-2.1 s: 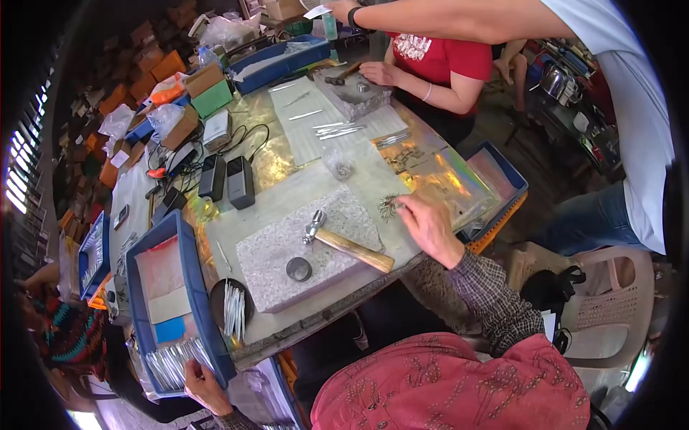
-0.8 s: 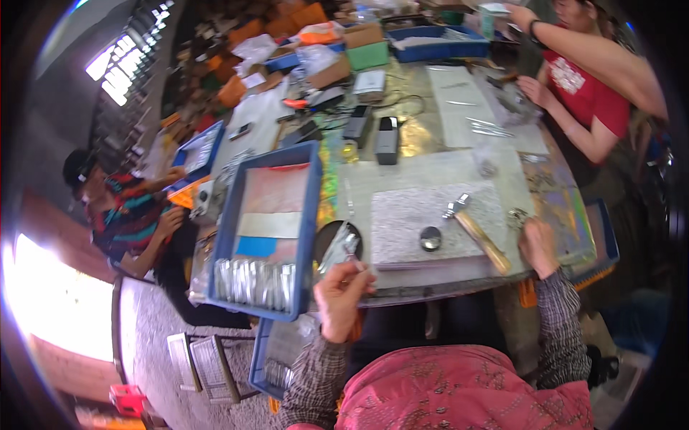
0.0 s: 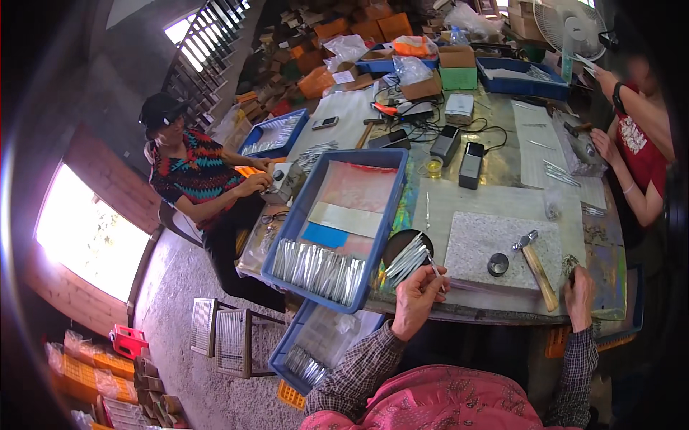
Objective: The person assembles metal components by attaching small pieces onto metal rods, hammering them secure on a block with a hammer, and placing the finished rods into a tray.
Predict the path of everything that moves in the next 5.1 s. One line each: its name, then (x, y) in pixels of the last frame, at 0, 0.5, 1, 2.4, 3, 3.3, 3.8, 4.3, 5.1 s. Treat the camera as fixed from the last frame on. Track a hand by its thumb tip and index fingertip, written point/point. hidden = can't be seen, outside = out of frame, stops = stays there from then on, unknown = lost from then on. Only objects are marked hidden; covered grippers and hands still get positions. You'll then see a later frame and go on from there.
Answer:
thin silver metal rod: (435, 269) (438, 270) (442, 269) (466, 284) (462, 287) (463, 280) (472, 275) (480, 271) (480, 271)
left hand: (440, 278)/(444, 271) (450, 284)/(450, 275) (452, 284)/(453, 274) (472, 293)/(474, 281) (470, 295)/(473, 287) (472, 289)/(475, 282) (477, 279)/(480, 273) (488, 283)/(491, 273) unknown
right hand: (572, 282)/(576, 278) (571, 283)/(574, 279) (575, 275)/(577, 270) (496, 315)/(500, 308) (492, 313)/(499, 310) (491, 307)/(498, 305) (494, 301)/(502, 296) (503, 300)/(507, 297) (504, 299)/(507, 297)

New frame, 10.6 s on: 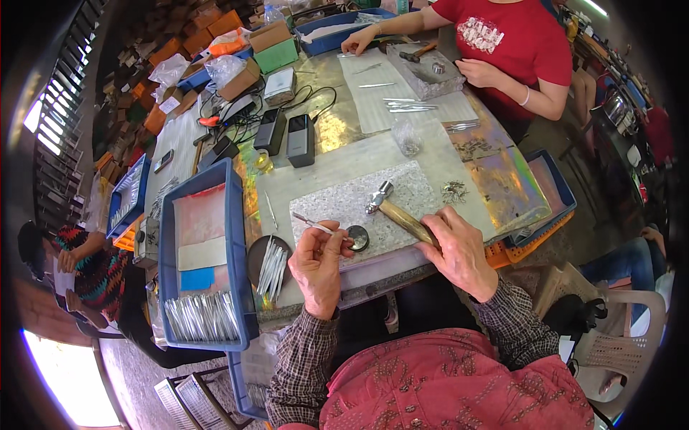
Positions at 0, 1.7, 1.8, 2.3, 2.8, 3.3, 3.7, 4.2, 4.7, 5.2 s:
wooden-handled ball-peen hammer: (406, 220) (405, 219) (405, 219) (409, 216) (415, 215) (409, 238) (395, 230) (416, 241) (409, 226) (421, 217)
thin silver metal rod: (323, 228) (336, 231) (337, 231) (350, 234) (354, 229) (357, 233) (359, 230) (358, 232) (358, 226) (310, 224)
left hand: (337, 232)/(336, 228) (345, 236)/(347, 235) (346, 237)/(347, 236) (355, 240)/(352, 231) (359, 239)/(354, 230) (360, 239)/(355, 228) (361, 238)/(356, 229) (359, 238)/(355, 230) (359, 237)/(356, 229) (324, 229)/(329, 221)
right hand: (422, 246)/(427, 224) (425, 246)/(428, 226) (424, 246)/(429, 226) (427, 233)/(430, 219) (434, 244)/(439, 213) (432, 266)/(427, 228) (434, 261)/(421, 222) (441, 267)/(428, 226) (439, 260)/(429, 222) (445, 241)/(440, 215)

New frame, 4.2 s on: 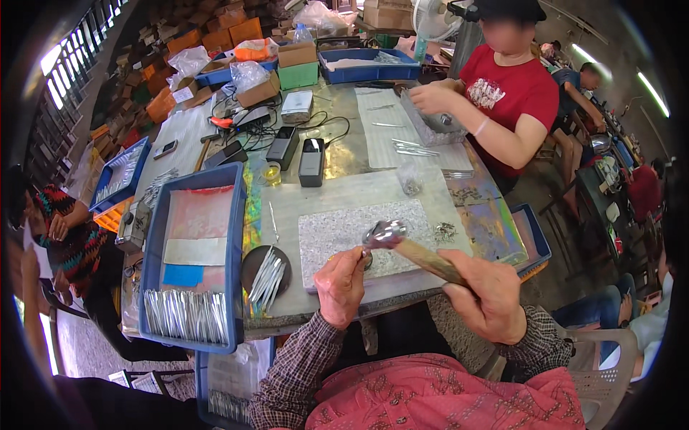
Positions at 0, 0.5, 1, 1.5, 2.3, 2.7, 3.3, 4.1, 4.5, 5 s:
wooden-handled ball-peen hammer: (428, 260) (424, 248) (427, 245) (412, 245) (397, 251) (402, 254) stops
thin silver metal rod: (364, 253) (364, 247) (322, 238) (284, 259) hidden hidden hidden hidden hidden hidden
left hand: (363, 259)/(362, 250) (363, 257)/(362, 249) (336, 245)/(340, 238) (296, 264)/(298, 255) (265, 295)/(265, 293) (262, 303)/(264, 295) (227, 314)/(218, 315) (223, 315)/(215, 308) (224, 315)/(218, 312) (213, 311)/(208, 307)
right hand: (444, 284)/(442, 248) (444, 278)/(441, 245) (443, 267)/(442, 244) (429, 264)/(429, 244) (415, 273)/(416, 252) (417, 273)/(417, 251) stops

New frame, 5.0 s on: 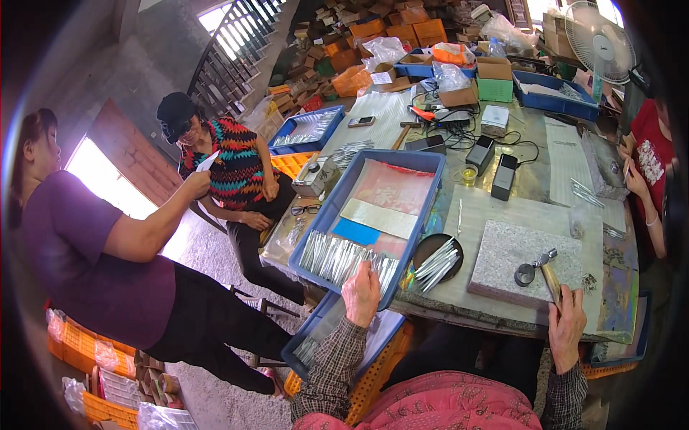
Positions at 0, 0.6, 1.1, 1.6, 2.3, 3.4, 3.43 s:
thin silver metal rod: (371, 267) (404, 260) (469, 254) (490, 257) (481, 265) stops
left hand: (374, 272)/(370, 268) (409, 267)/(407, 259) (475, 271)/(476, 262) (494, 273)/(495, 265) (489, 271)/(490, 267) stops
right hand: (556, 307)/(564, 286) (557, 309)/(565, 286) (556, 309)/(564, 287) (564, 306)/(573, 289) (587, 297)/(590, 292) (582, 298)/(585, 295) (582, 298)/(585, 295)

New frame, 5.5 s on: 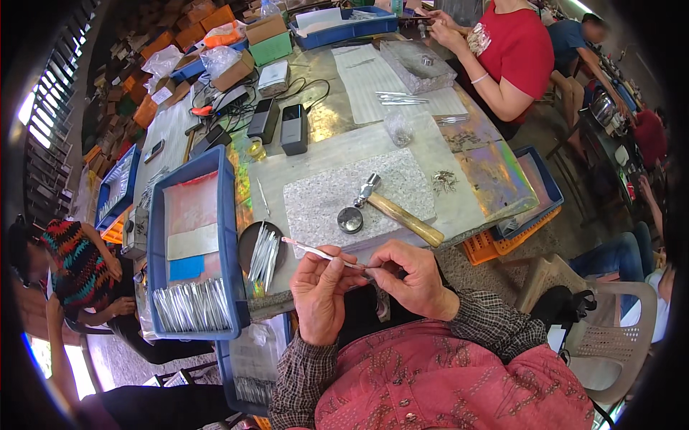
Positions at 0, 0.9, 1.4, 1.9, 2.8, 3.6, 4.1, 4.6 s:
wooden-handled ball-peen hammer: (398, 213) (398, 213) (395, 213) (395, 213) (413, 187) (394, 207) (406, 201) (397, 208)
thin silver metal rod: hidden (314, 238) (321, 212) (325, 211) (347, 217) (354, 212) stops
right hand: (371, 272)/(374, 265) (385, 249)/(390, 239) (412, 237)/(412, 214) (411, 237)/(410, 212) (430, 215)/(429, 191) (439, 235)/(426, 198) (434, 235)/(424, 193) (442, 242)/(433, 199)

